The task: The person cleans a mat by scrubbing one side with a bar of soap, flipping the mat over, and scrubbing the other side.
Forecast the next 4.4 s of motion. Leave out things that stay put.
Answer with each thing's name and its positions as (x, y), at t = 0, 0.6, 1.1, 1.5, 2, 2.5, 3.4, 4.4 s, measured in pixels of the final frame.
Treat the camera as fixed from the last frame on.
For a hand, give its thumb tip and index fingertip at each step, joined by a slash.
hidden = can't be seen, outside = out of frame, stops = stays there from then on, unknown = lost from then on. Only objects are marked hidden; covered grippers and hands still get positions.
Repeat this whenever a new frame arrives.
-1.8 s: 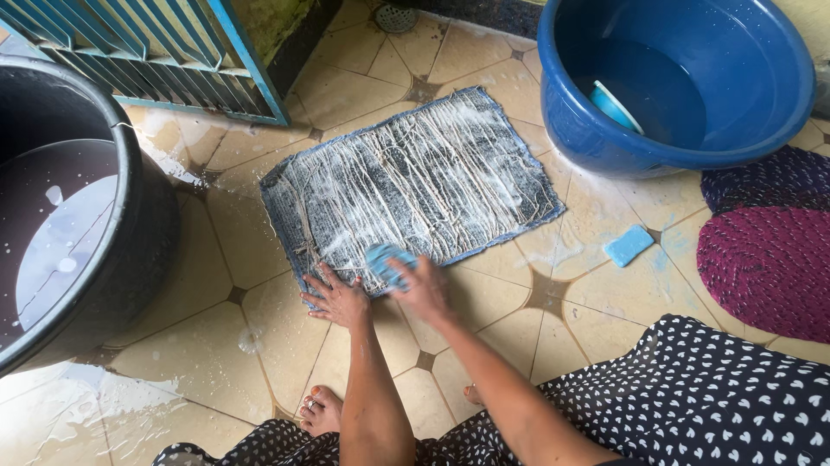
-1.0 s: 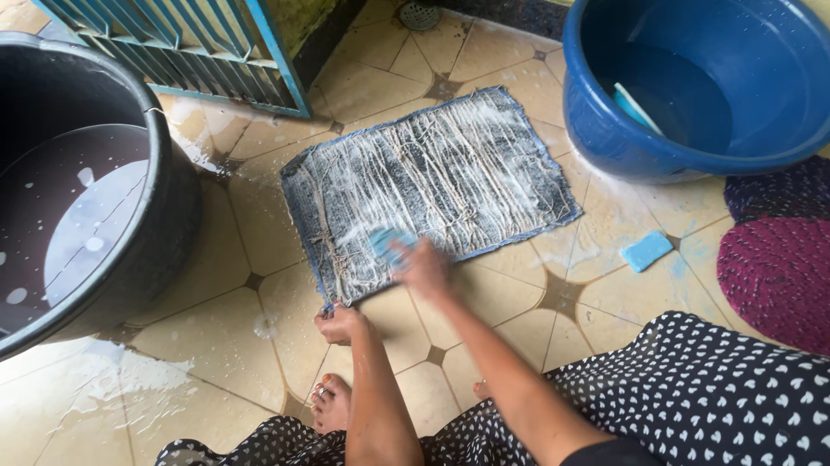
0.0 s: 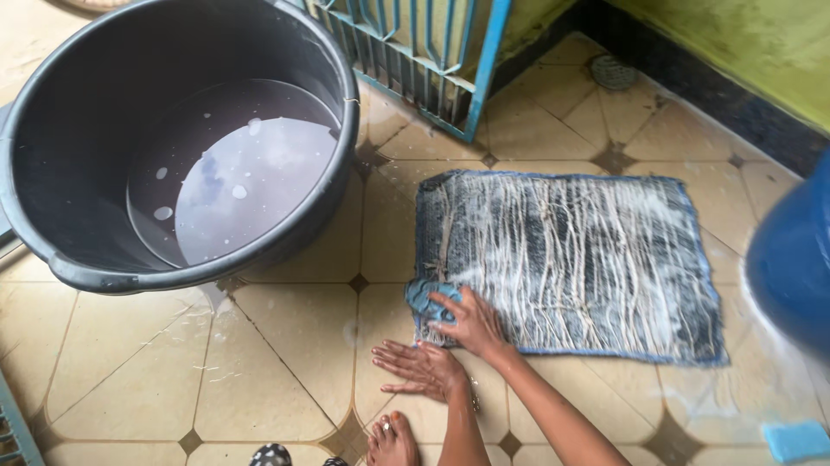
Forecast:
blue-grey woven mat: (565, 264) (565, 264) (565, 264) (565, 264) (565, 264) (565, 264) (559, 274) (542, 260)
blue oval scrub brush: (433, 300) (419, 195) (442, 284) (442, 178) (438, 302) (632, 326) (610, 340) (630, 320)
left hand: (416, 341)/(382, 341) (415, 343)/(379, 340) (412, 343)/(376, 344) (410, 337)/(376, 335) (405, 334)/(373, 337) (411, 329)/(385, 321) (521, 329)/(465, 305) (554, 329)/(500, 289)
right hand: (433, 324)/(431, 291) (413, 221)/(417, 192) (437, 310)/(439, 278) (433, 199)/(442, 173) (436, 331)/(438, 299) (603, 332)/(631, 321) (590, 356)/(617, 337) (604, 341)/(637, 319)

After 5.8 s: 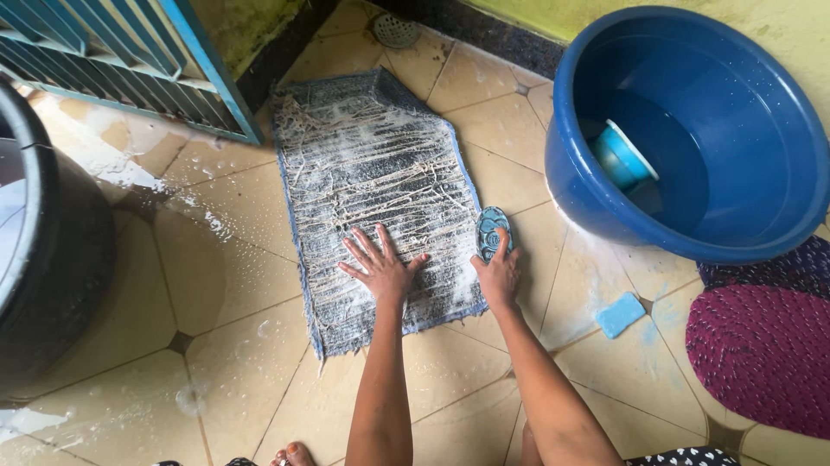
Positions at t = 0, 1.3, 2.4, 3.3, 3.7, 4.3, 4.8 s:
blue-grey woven mat: (376, 207) (389, 211) (396, 207) (395, 208) (396, 207) (380, 230) (380, 230)
blue oval scrub brush: (493, 234) (535, 287) (376, 317) (469, 270) (387, 290) (490, 265) (431, 252)
left hand: (428, 257)/(376, 225) (321, 327)/(313, 334) (335, 328)/(320, 332) (336, 326)/(325, 332) (341, 323)/(328, 321) (318, 334)/(289, 310) (366, 329)/(289, 298)
right hand: (473, 257)/(501, 226) (509, 295)/(542, 278) (382, 348)/(379, 312) (452, 287)/(470, 262) (377, 317)/(388, 281) (466, 270)/(497, 251) (418, 275)/(433, 249)

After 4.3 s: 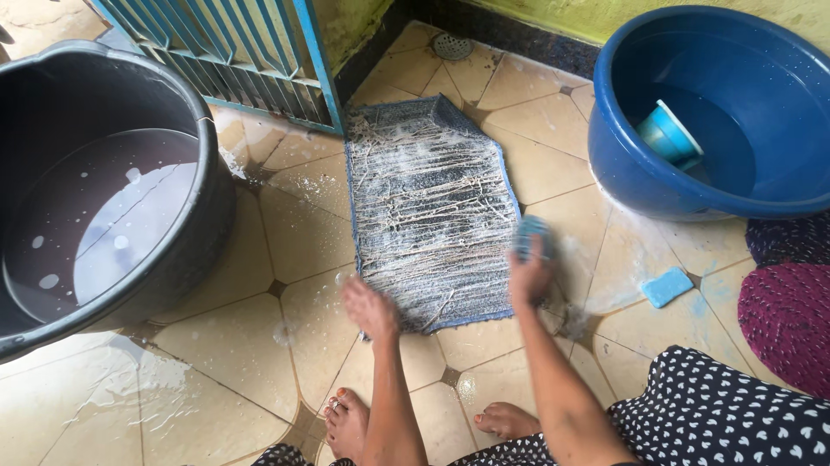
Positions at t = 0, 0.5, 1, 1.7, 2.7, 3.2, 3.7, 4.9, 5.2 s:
blue oval scrub brush: (532, 241) (477, 231) (378, 255) (378, 252) (458, 205) (360, 236) (486, 187) (445, 168) (506, 173)
left hand: (377, 298)/(354, 275) (419, 297)/(354, 266) (409, 277)/(351, 257) (411, 279)/(351, 261) (417, 295)/(349, 264) (411, 278)/(349, 264) (419, 294)/(350, 263) stops
right hand: (510, 246)/(538, 227) (466, 251)/(479, 228) (377, 283)/(382, 254) (374, 278)/(378, 249) (449, 220)/(458, 208) (357, 266)/(360, 235) (464, 196)/(484, 182) (437, 189)/(446, 168) (487, 184)/(506, 164)

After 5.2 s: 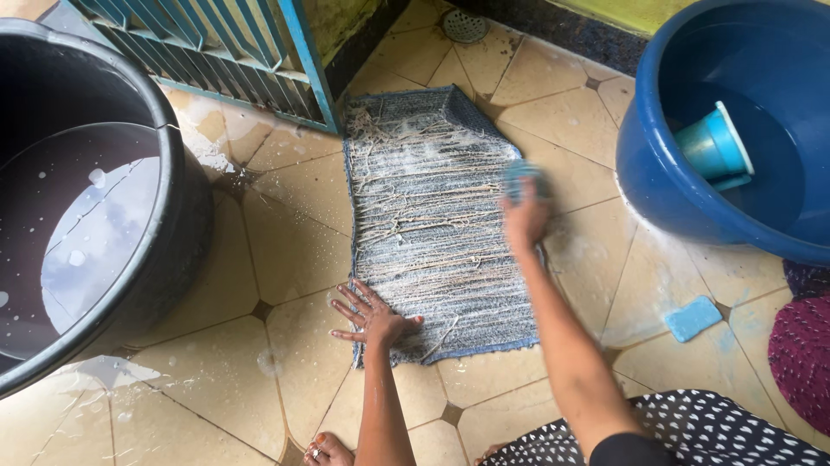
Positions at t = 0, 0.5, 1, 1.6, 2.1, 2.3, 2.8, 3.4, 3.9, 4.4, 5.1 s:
blue-grey woven mat: (444, 227) (444, 227) (449, 230) (449, 248) (435, 233) (415, 217) (411, 214) (420, 219) (432, 225) (441, 210) (441, 210)
blue oval scrub brush: (524, 183) (519, 220) (501, 235) (470, 300) (520, 245) (589, 271) (595, 274) (615, 266) (500, 257) (459, 247) (380, 321)
left hand: (427, 319)/(351, 282) (422, 321)/(349, 282) (479, 318)/(426, 291) (406, 318)/(371, 288) (421, 307)/(368, 280) (378, 276)/(344, 259) (551, 231)/(517, 219) (510, 264)/(517, 247) (382, 280)/(344, 272) (347, 317)/(323, 325) (355, 322)/(344, 331)
right hand: (501, 194)/(523, 173) (504, 239)/(523, 214) (490, 262)/(508, 228) (442, 330)/(481, 286) (496, 255)/(530, 242) (557, 283)/(602, 267) (561, 295)/(605, 272) (585, 273)/(632, 271) (480, 282)/(509, 249) (440, 271)/(461, 240) (386, 353)/(376, 315)

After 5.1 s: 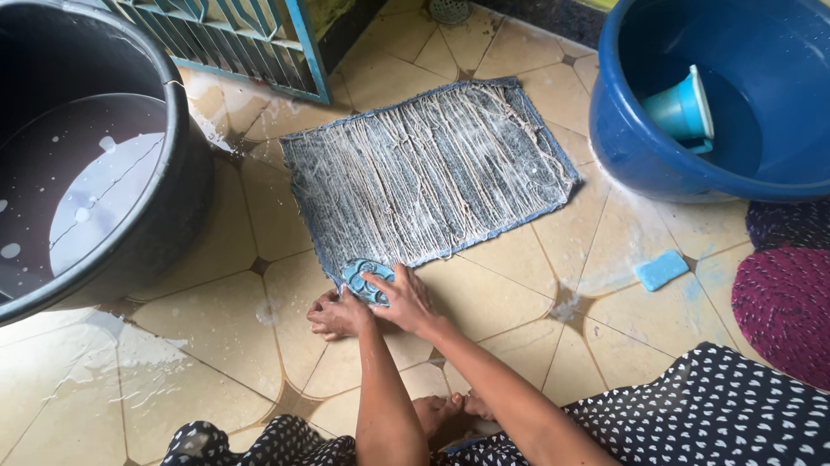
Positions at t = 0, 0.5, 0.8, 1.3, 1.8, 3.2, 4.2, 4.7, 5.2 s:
blue oval scrub brush: (370, 281) (558, 229) (373, 262) (565, 205) (348, 248) (398, 164) (302, 216) (491, 118) (378, 134)
left hand: (347, 286)/(336, 295) (345, 287)/(335, 299) (346, 287)/(336, 298) (346, 286)/(332, 299) (341, 291)/(312, 303) (356, 290)/(340, 255) stops
right hand: (375, 311)/(366, 274) (530, 241)/(556, 221) (374, 294)/(371, 257) (540, 211)/(565, 195) (354, 277)/(344, 246) (391, 186)/(396, 170) (306, 241)/(295, 209) (474, 134)/(492, 114) (370, 156)/(376, 133)

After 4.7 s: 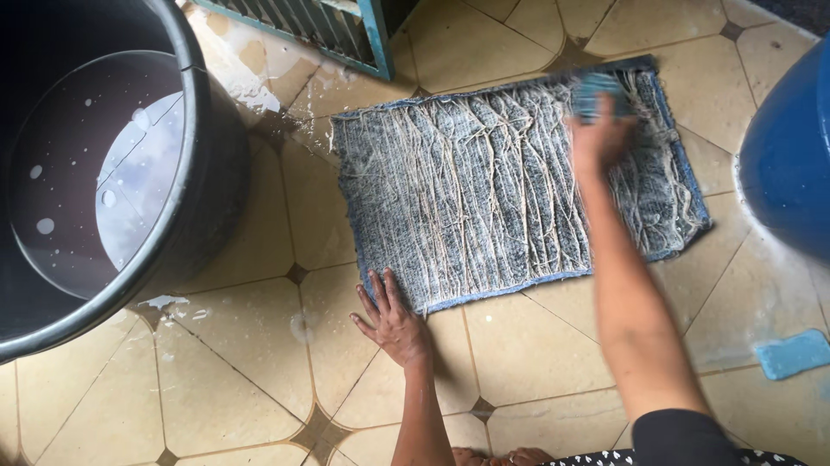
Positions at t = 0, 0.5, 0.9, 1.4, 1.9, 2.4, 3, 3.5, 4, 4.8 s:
blue-grey woven mat: (516, 185) (516, 185) (516, 185) (516, 185) (516, 185) (516, 185) (516, 185) (516, 185) (520, 197) (464, 206)
blue oval scrub brush: (598, 100) (442, 116) (563, 94) (366, 190) (358, 263) (346, 139) (680, 204) (534, 283) (489, 284) (692, 299)
left hand: (397, 300)/(385, 267) (397, 306)/(386, 270) (381, 303)/(360, 278) (385, 302)/(352, 295) (386, 304)/(352, 296) (382, 302)/(350, 296) (387, 297)/(353, 290) (393, 315)/(374, 313) (443, 277)/(433, 274) (553, 293)/(483, 253)
right hand: (569, 119)/(600, 94) (430, 145)/(440, 113) (542, 118)/(574, 86) (387, 217)/(362, 187) (369, 284)/(350, 248) (345, 174)/(350, 133) (646, 214)/(690, 192) (524, 311)/(530, 277) (476, 312)/(492, 276) (655, 302)/(702, 301)

